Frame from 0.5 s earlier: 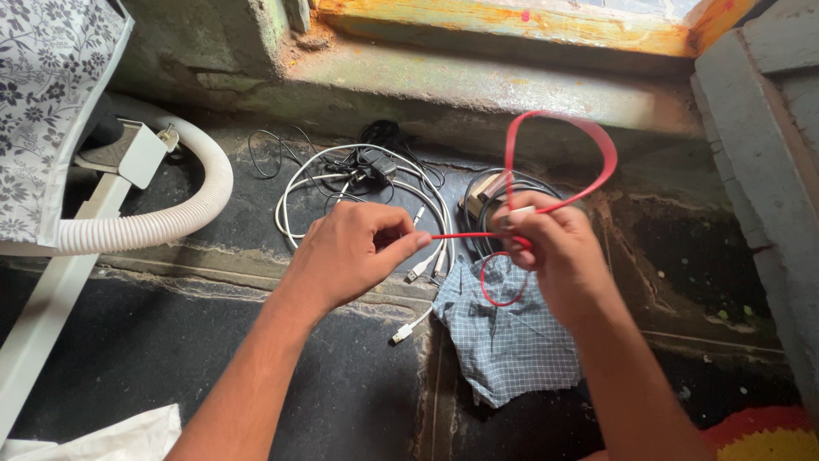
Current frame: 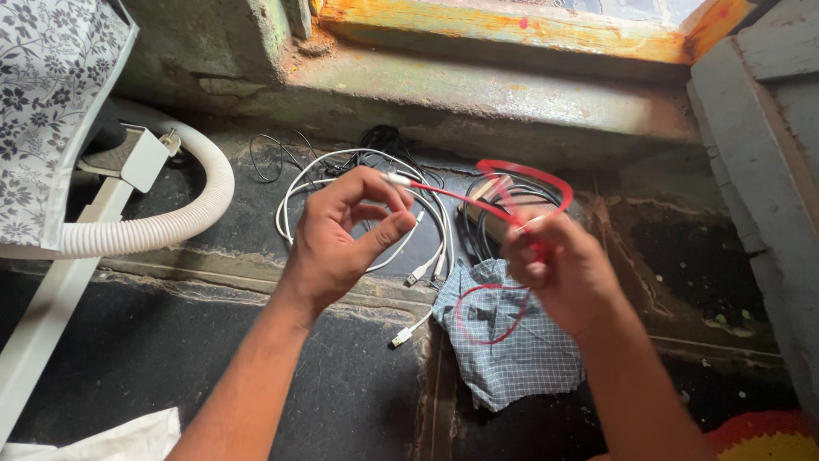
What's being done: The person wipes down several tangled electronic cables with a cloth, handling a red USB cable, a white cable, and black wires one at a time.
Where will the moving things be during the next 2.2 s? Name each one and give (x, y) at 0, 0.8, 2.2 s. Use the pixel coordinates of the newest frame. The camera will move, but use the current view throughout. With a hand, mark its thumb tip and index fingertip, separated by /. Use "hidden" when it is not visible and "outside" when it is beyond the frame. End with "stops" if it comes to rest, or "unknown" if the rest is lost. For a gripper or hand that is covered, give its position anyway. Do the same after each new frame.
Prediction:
red USB cable: (512, 224) (445, 165) (467, 329)
left hand: (415, 220)/(400, 213) (367, 192)/(388, 186) (340, 162)/(334, 135)
right hand: (535, 221)/(520, 238) (495, 232)/(460, 240) (646, 186)/(616, 156)

